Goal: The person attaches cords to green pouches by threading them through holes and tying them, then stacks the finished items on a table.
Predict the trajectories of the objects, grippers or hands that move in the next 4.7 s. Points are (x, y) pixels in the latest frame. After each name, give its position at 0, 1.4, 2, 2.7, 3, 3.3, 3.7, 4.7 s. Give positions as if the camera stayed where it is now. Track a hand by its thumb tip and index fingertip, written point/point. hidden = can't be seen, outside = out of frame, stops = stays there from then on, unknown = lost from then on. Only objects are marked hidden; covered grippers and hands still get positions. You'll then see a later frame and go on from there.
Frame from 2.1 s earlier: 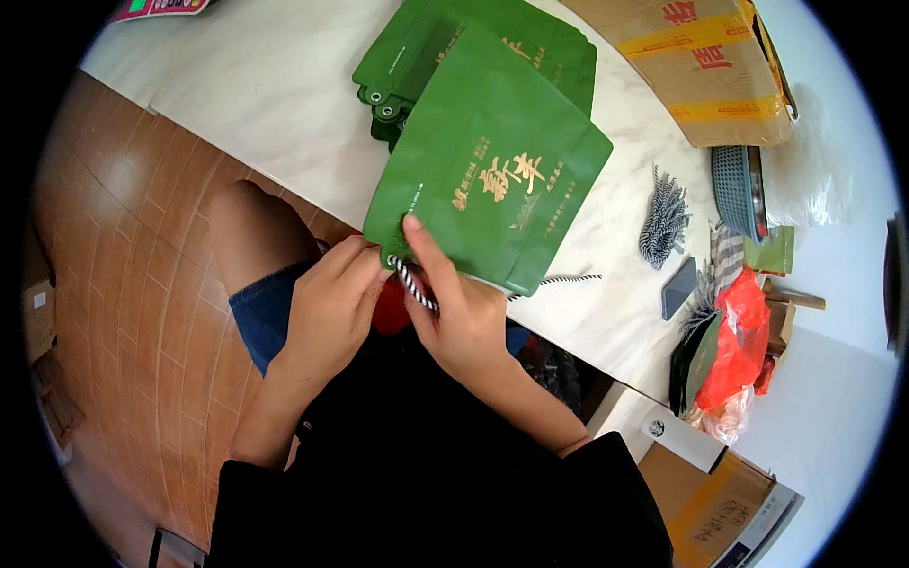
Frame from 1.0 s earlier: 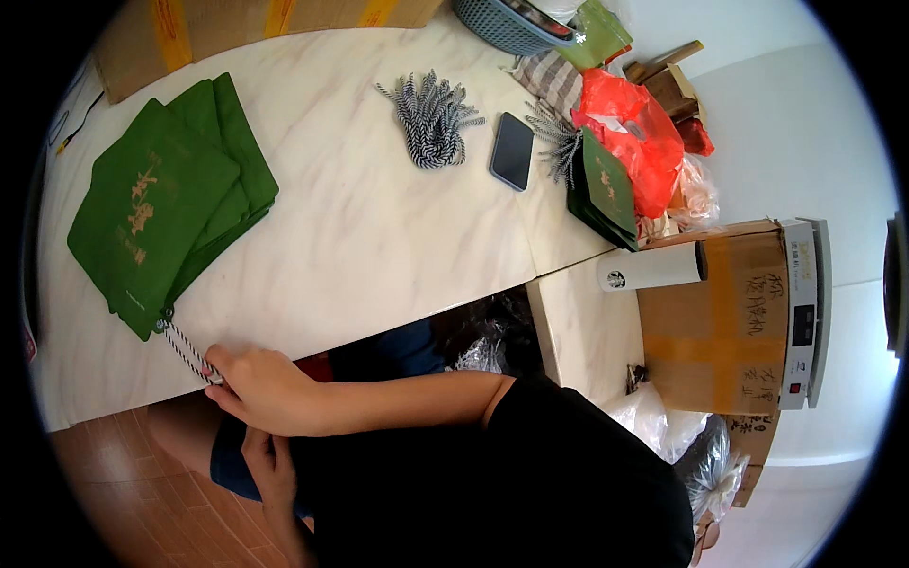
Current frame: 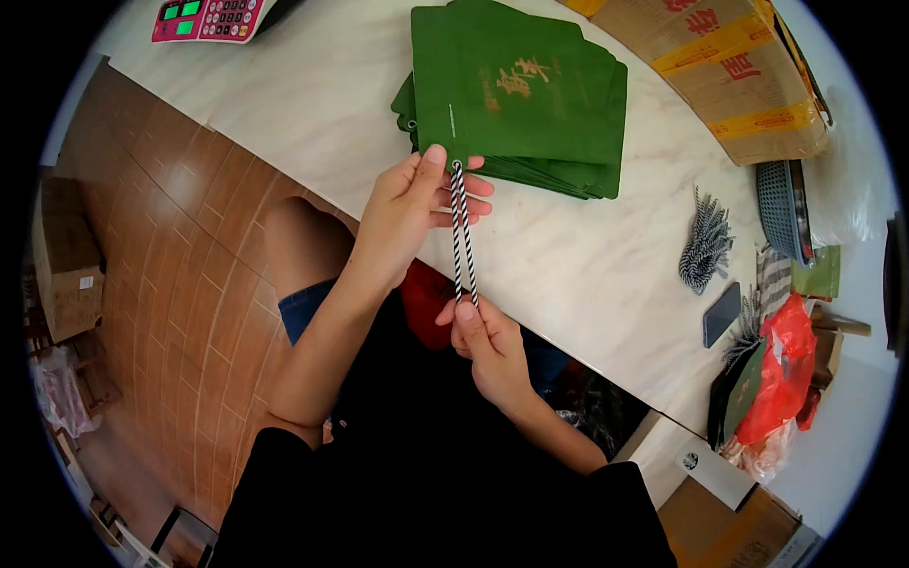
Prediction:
green pouch with gold lettering: (508, 82) (497, 77) (497, 77) (497, 77) (497, 77) (497, 77) (435, 94) (250, 221)
black and white striped cord: (463, 234) (452, 255) (469, 264) (470, 260) (470, 258) (459, 250) (410, 265) (223, 357)
left hand: (436, 142)/(472, 163) (409, 144)/(435, 147) (424, 146)/(456, 150) (422, 143)/(456, 152) (418, 142)/(449, 150) (412, 143)/(442, 154) (345, 172)/(384, 187) (174, 310)/(193, 298)
right hand: (464, 304)/(441, 322) (479, 307)/(473, 311) (510, 299)/(465, 301) (501, 297)/(456, 293) (497, 298)/(459, 294) (481, 312)/(463, 299) (478, 354)/(482, 337) (316, 416)/(294, 399)

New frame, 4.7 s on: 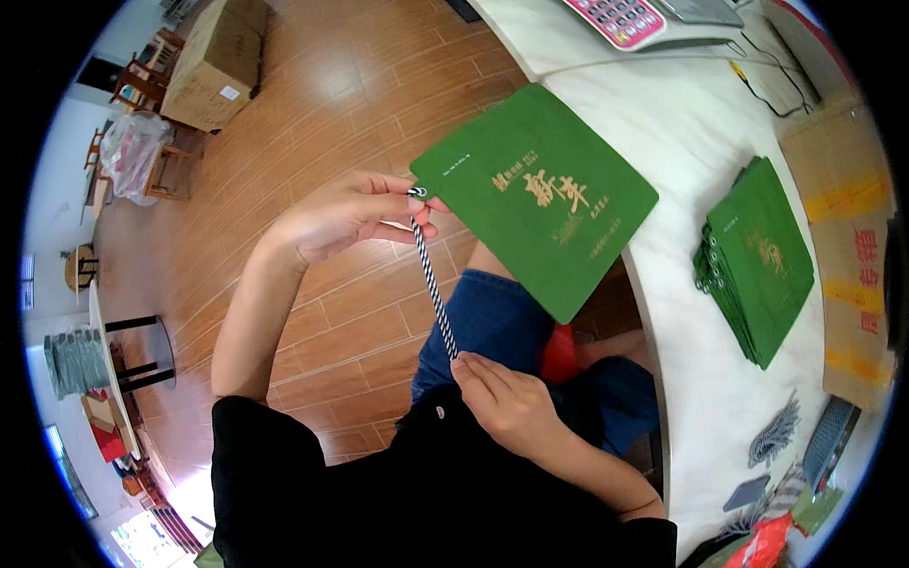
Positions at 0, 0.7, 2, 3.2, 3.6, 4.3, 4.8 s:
green pouch with gold lettering: (543, 192) (483, 235) (507, 321) (529, 285) (531, 283) (540, 289) (532, 288)
black and white striped cord: (430, 281) (393, 322) (437, 287) (461, 312) (464, 300) (475, 303) (474, 304)
left hand: (422, 203)/(441, 207) (394, 262)/(398, 262) (422, 329)/(431, 322) (456, 318)/(458, 316) (456, 305)/(469, 313) (465, 302)/(472, 306) (459, 295)/(464, 300)
right hand: (469, 390)/(464, 364) (416, 397)/(407, 381) (443, 243)/(442, 244) (464, 323)/(475, 316) (478, 318)/(482, 302) (472, 309)/(479, 312) (493, 322)/(503, 345)

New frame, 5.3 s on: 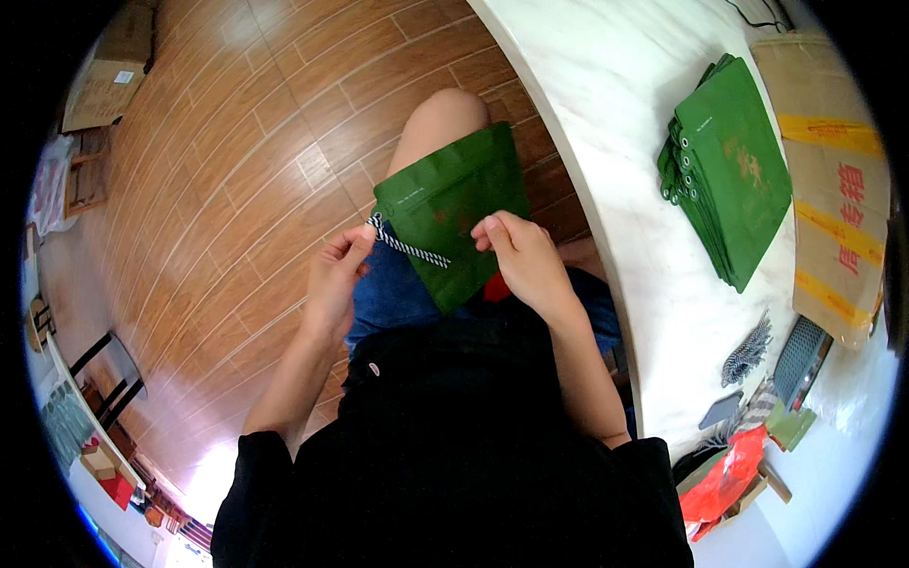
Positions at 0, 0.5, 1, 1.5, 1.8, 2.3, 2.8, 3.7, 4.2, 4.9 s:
green pouch with gold lettering: (454, 210) (468, 205) (471, 205) (477, 207) (479, 206) (479, 199) (484, 173) (427, 238) stops
black and white striped cord: (405, 247) (382, 226) (388, 225) (398, 226) (404, 231) (397, 229) (430, 225) (415, 327) (419, 320) (441, 318)
left hand: (368, 230)/(375, 233) (378, 235)/(380, 233) (378, 232)/(384, 227) (393, 221)/(397, 226) (398, 211)/(395, 232) (393, 199)/(399, 221) (420, 210)/(439, 185) (430, 343)/(426, 322) (424, 330)/(417, 315) (431, 335)/(430, 312)
right hand: (490, 219)/(481, 235) (389, 230)/(399, 235) (393, 232)/(398, 238) (398, 232)/(407, 233) (398, 233)/(409, 235) (404, 243)/(414, 248) (433, 237)/(438, 248) (450, 328)/(455, 322) (454, 324)/(461, 313) (449, 334)/(459, 304)

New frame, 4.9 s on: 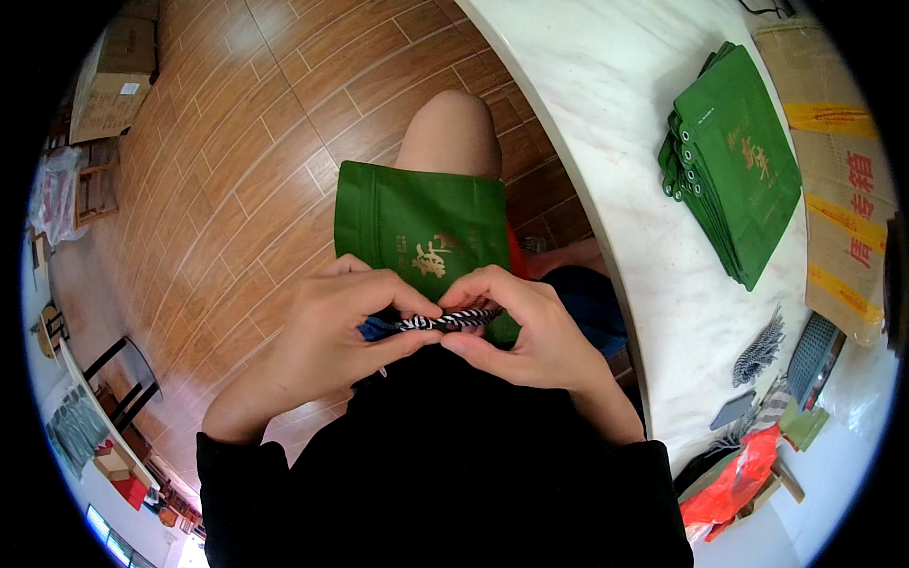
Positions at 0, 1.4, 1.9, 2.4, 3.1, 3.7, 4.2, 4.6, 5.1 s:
green pouch with gold lettering: (423, 239) (428, 241) (429, 234) (434, 239) (448, 239) (450, 242) (453, 246) (452, 251) (452, 258)
black and white striped cord: (438, 322) (449, 309) (449, 311) (451, 311) (446, 285) (439, 304) (447, 302) (440, 298) (451, 312)
left hand: (428, 339)/(426, 317) (431, 315)/(423, 300) (436, 312)/(428, 298) (435, 310)/(428, 292) (435, 275)/(427, 274) (433, 303)/(422, 287) (430, 305)/(422, 283) (423, 282)/(418, 276) (426, 296)/(420, 282)
right hand: (446, 339)/(456, 308) (470, 315)/(477, 303) (472, 330)/(467, 310) (462, 308)/(470, 297) (456, 298)/(462, 262) (462, 295)/(461, 294) (455, 280)/(460, 263) (456, 311)/(457, 303) (472, 322)/(471, 314)

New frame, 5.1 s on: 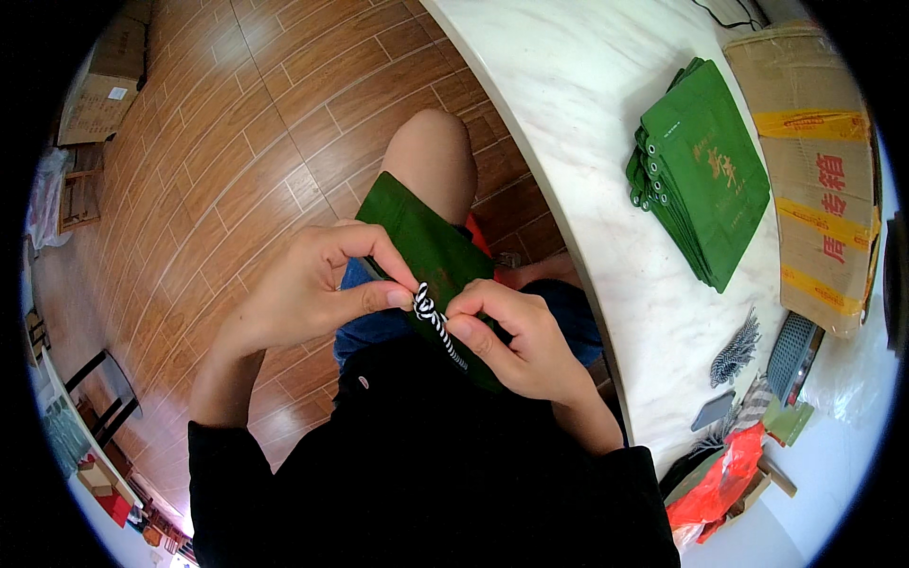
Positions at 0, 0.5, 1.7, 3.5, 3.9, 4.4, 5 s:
green pouch with gold lettering: (433, 267) (434, 261) (424, 264) (435, 283) (419, 252) (404, 203) (373, 179)
black and white striped cord: (433, 318) (434, 308) (426, 320) (443, 354) (435, 347) (352, 298) (257, 252)
left hand: (409, 302)/(404, 289) (403, 287)/(388, 280) (418, 328)/(406, 312) (408, 341)/(409, 339) (388, 316)/(377, 319) (329, 272)/(325, 273) (252, 251)/(238, 198)
right hand: (453, 327)/(452, 320) (447, 348)/(464, 340) (450, 329)/(461, 322) (431, 358)/(445, 345) (482, 341)/(480, 332) (506, 247)/(510, 233) (433, 239)/(432, 225)

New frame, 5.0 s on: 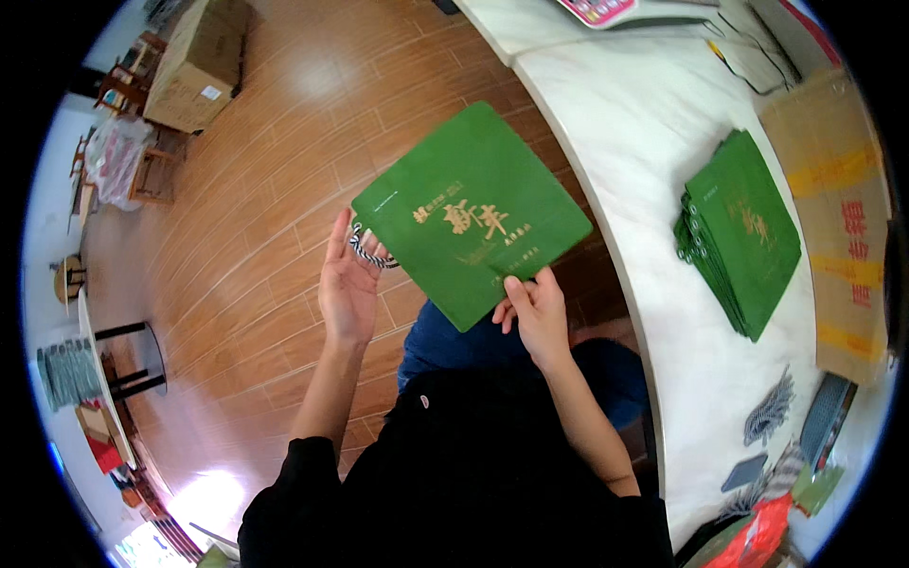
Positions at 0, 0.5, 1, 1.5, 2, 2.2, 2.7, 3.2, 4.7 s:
green pouch with gold lettering: (472, 216) (516, 207) (782, 360) (722, 549) (710, 552) stops
black and white striped cord: (366, 253) (374, 242) (752, 222) (759, 494) (755, 506) (755, 506) hidden hidden hidden
green pouch with gold lettering: (747, 227) (747, 227) (747, 227) (747, 227) (747, 227) (747, 227) (747, 227) (782, 247) (730, 282)
black and white striped cord: hidden hidden hidden hidden hidden hidden (779, 455) (796, 374) (666, 341)
left hand: (355, 255)/(348, 210) (367, 219)/(399, 209) (712, 318)/(718, 328) (707, 461)/(698, 464) (730, 372)/(730, 370) (728, 241)/(733, 223) (681, 209)/(670, 169) (676, 189)/(666, 173) (617, 295)/(621, 307)
right hand: (510, 277)/(511, 266) (538, 302)/(545, 278) (713, 411)/(725, 398) (697, 542)/(695, 541) (727, 512)/(727, 509) (761, 422)/(762, 427) (796, 474)/(797, 473) (797, 404)/(791, 395) (646, 329)/(656, 320)

